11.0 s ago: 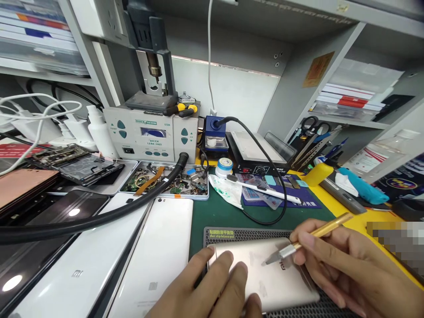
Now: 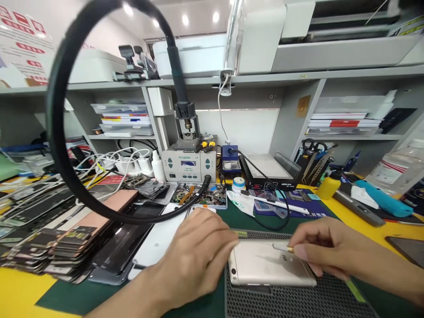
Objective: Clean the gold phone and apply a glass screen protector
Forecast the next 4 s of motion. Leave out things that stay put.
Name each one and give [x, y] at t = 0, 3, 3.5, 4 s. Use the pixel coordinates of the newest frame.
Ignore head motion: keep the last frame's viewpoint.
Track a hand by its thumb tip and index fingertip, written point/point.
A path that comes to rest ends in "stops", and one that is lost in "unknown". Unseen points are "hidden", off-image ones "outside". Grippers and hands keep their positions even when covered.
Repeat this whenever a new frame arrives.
left hand: [230, 243]/[241, 243] outside outside/[93, 305] outside

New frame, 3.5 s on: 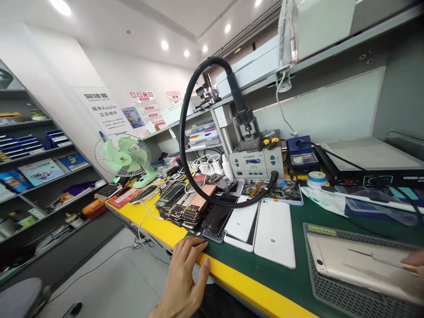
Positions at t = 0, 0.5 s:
left hand: [206, 258]/[210, 247] [196, 268]/[200, 249]

